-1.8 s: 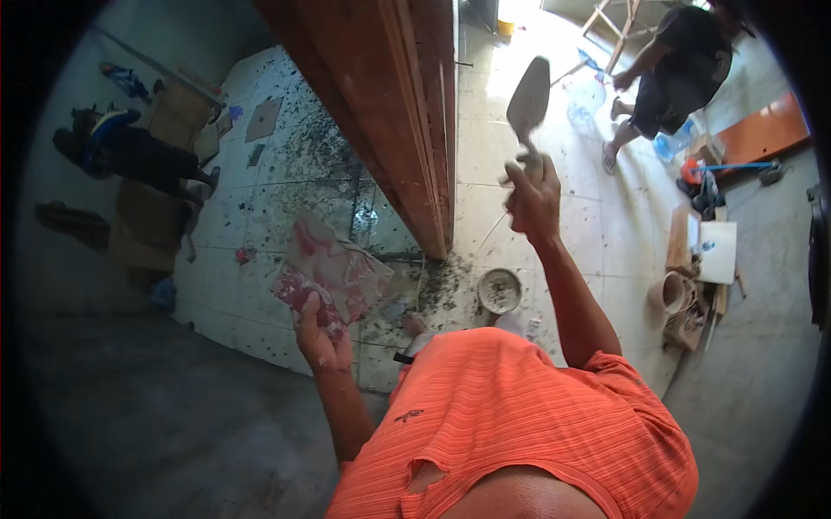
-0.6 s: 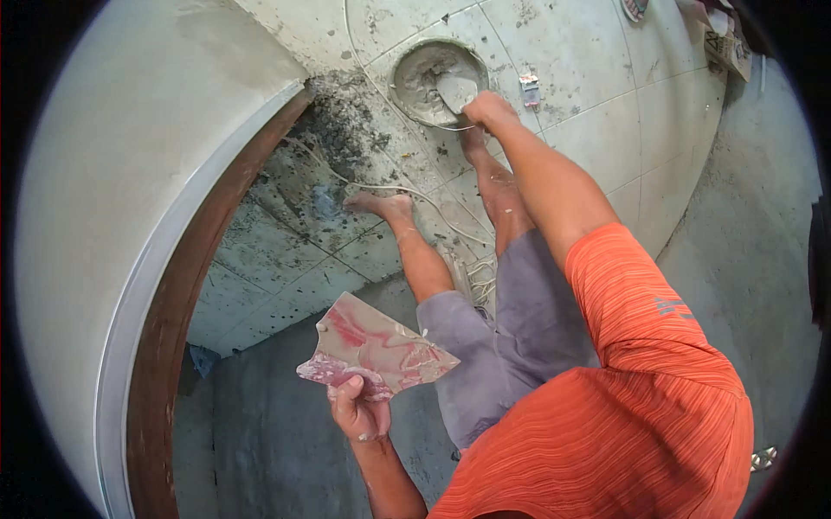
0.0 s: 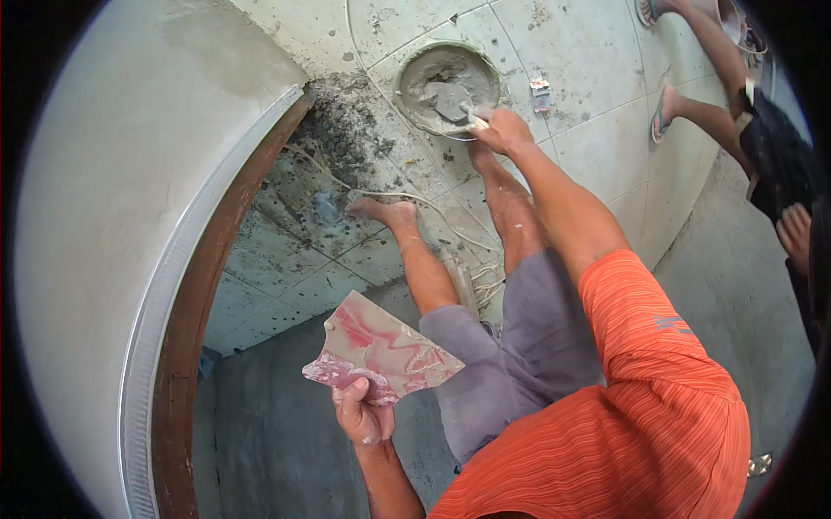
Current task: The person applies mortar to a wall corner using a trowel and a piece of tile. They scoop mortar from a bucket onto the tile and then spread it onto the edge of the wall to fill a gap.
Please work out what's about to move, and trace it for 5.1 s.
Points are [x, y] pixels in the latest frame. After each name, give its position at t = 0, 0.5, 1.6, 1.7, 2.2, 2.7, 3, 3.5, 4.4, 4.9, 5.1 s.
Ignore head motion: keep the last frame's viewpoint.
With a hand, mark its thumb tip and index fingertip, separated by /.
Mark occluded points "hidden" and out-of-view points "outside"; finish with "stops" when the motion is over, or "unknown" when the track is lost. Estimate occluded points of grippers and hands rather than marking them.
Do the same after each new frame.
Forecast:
metal trowel: [456, 106] [581, 154] hidden hidden hidden hidden hidden hidden hidden hidden hidden
broken red tile piece: [380, 348] [417, 492] hidden hidden hidden hidden hidden hidden hidden hidden hidden
left hand: [363, 383]/[350, 350] outside/[363, 488] unknown
right hand: [472, 130]/[474, 117] [630, 233]/[629, 194] unknown

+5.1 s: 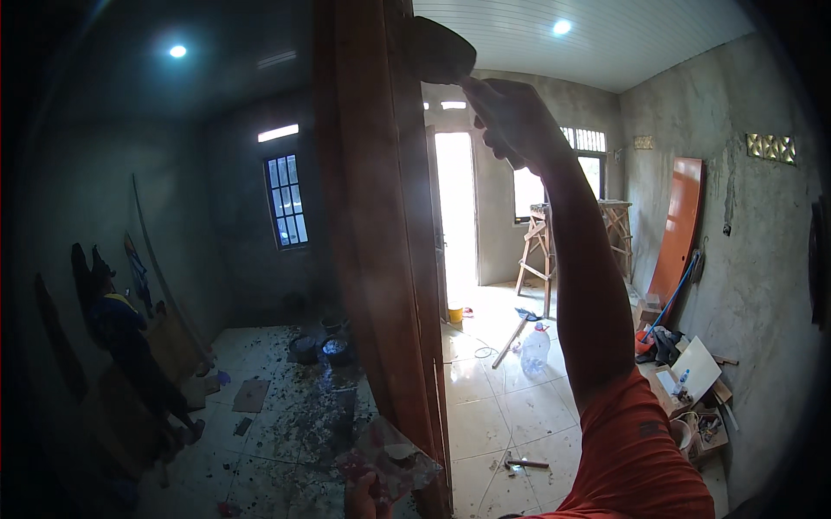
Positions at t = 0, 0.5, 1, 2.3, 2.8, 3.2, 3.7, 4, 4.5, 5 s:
metal trowel: [444, 56] [434, 52] [475, 85] [468, 411] [478, 415] [498, 250] [434, 4] outside [439, 7] [475, 94]
broken red tile piece: [390, 462] [381, 471] [388, 470] [412, 448] [429, 435] [432, 441] [392, 460] [382, 455] [395, 464] [411, 462]
left hand: [370, 472]/[369, 472] [364, 479]/[363, 483] [373, 479]/[373, 484] [400, 459]/[397, 453] [420, 445]/[418, 437] [420, 447]/[413, 437] [373, 471]/[372, 475] [360, 467]/[363, 472] [375, 472]/[374, 473] [393, 470]/[389, 475]
right hand: [465, 80]/[476, 118] [449, 75]/[458, 109] [505, 141]/[501, 141] [507, 419]/[499, 422] [517, 417]/[508, 404] [528, 304]/[532, 277] [449, 21]/[452, 45] [445, 17]/[456, 39] [453, 23]/[461, 46] [501, 126]/[501, 150]

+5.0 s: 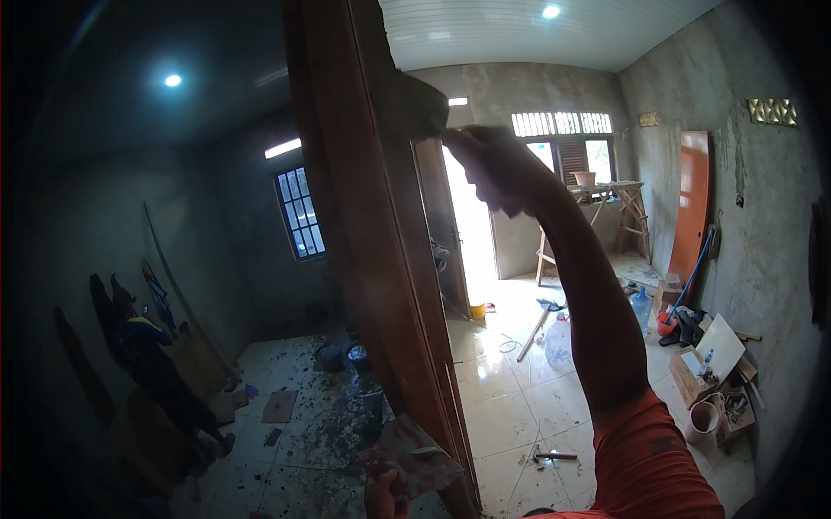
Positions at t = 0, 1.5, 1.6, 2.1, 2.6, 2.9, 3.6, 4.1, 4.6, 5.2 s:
metal trowel: [421, 110] [478, 394] [488, 366] [421, 21] outside outside [403, 31] outside outside outside
broken red tile piece: [410, 459] [406, 412] [429, 413] [417, 443] [385, 439] [381, 444] [398, 444] [404, 458] [374, 460] [383, 454]
left hand: [394, 467]/[390, 472] [414, 441]/[407, 434] [425, 442]/[424, 437] [410, 470]/[409, 463] [380, 466]/[374, 458] [373, 465]/[370, 458] [385, 466]/[387, 455] [406, 480]/[401, 475] [365, 480]/[361, 472] [373, 474]/[370, 467]
right hand: [445, 138]/[458, 159] [507, 398]/[506, 386] [514, 375]/[516, 361] [451, 83]/[448, 80] outside/[387, 18] outside/[395, 10] [425, 50]/[434, 78] [481, 36]/[479, 70] outside/[410, 15] [420, 5]/[439, 35]

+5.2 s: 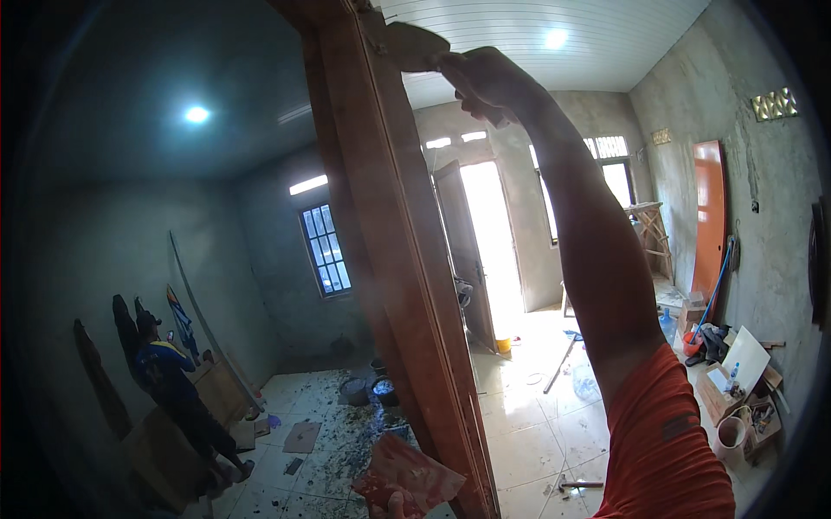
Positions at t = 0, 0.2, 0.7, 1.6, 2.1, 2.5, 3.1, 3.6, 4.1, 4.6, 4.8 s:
metal trowel: [421, 49] [397, 20] [377, 31] [395, 85] [435, 181] [491, 327] [492, 133] [412, 32] [453, 88] [493, 214] [502, 275]
broken red tile piece: [408, 476] [403, 483] [380, 478] [363, 487] [387, 486] [425, 473] [443, 462] [406, 469] [430, 467] [431, 468] [443, 458]
left hand: [396, 495]/[394, 489] [392, 504]/[392, 497] [370, 495]/[368, 488] [353, 498]/[351, 491] [368, 496]/[365, 491] [411, 486]/[408, 486] [430, 480]/[418, 469] [395, 483]/[391, 476] [417, 481]/[418, 485] [421, 483]/[416, 482] [434, 471]/[432, 472]
right hand: [433, 56]/[452, 84] [406, 30]/[424, 52] [389, 32]/[404, 52] [401, 97]/[417, 129] [452, 220]/[454, 223] [513, 375]/[511, 363] [514, 194]/[508, 195] [424, 27]/[434, 55] [465, 101]/[469, 128] [516, 261]/[513, 252] [527, 321]/[527, 307]

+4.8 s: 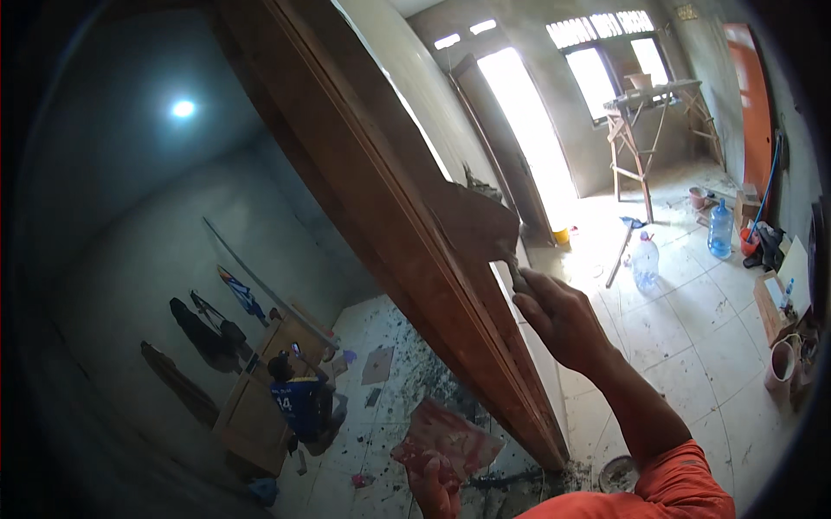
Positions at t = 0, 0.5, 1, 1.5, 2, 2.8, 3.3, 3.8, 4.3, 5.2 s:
metal trowel: [484, 231] [546, 337] [520, 403] [555, 411] [608, 421] [563, 324] [531, 291] [486, 223] [439, 145] [312, 8]
broken red tile piece: [447, 441] [488, 407] [502, 435] [476, 428] [496, 434] [477, 442] [448, 451] [428, 466] [416, 477] [398, 476]
left hand: [435, 456]/[434, 456] [478, 424]/[470, 418] [484, 435]/[485, 427] [461, 435]/[461, 427] [482, 449]/[480, 450] [470, 461]/[461, 449] [435, 472]/[433, 462] [417, 481]/[418, 483] [406, 491]/[407, 498] [390, 493]/[391, 499]
right hand: [524, 299]/[527, 272] [571, 377]/[571, 360] [564, 396]/[557, 410] [587, 418]/[587, 425] [631, 445]/[631, 448] [589, 366]/[590, 345] [555, 343]/[558, 319] [522, 297]/[525, 259] [492, 233]/[486, 197] [358, 64]/[375, 45]

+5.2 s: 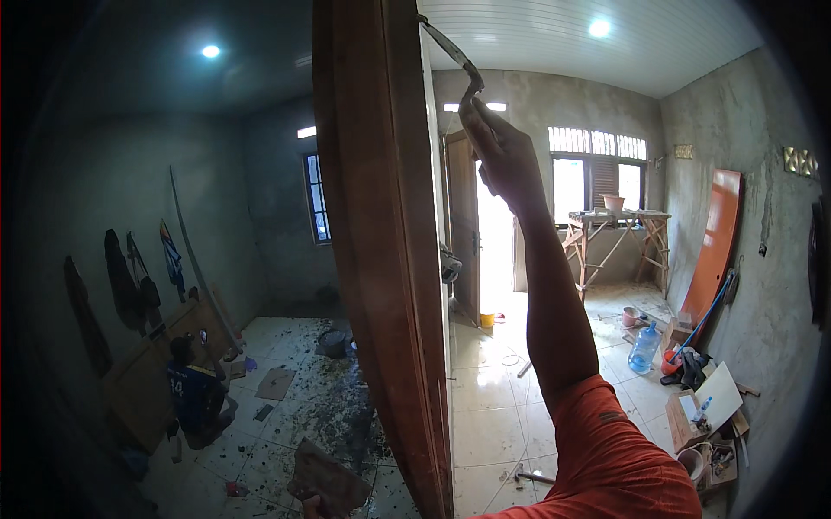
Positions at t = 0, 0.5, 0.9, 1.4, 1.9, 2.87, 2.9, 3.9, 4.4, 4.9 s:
metal trowel: [457, 56] [487, 141] [505, 204] [470, 383] [478, 360] [443, 440] [444, 438] [458, 421] [465, 355] [491, 336]
broken red tile piece: [327, 479] [309, 457] [323, 468] [368, 471] [379, 476] [384, 436] [387, 435] [403, 446] [386, 458] [378, 445]
left hand: [316, 495]/[316, 501] [307, 485]/[294, 477] [321, 493]/[305, 482] [353, 484]/[352, 476] [369, 495]/[366, 487] [385, 462]/[374, 450] [388, 462]/[380, 452] [402, 470]/[398, 460] [383, 474]/[374, 466] [372, 461]/[364, 454]
right hand: [469, 117]/[472, 106] [455, 51]/[458, 50] [510, 235]/[504, 217] [511, 413]/[503, 404] [519, 379]/[521, 380] [465, 461]/[468, 446] [466, 459]/[470, 443] [478, 448]/[482, 429] [506, 378]/[502, 371] [528, 364]/[524, 359]

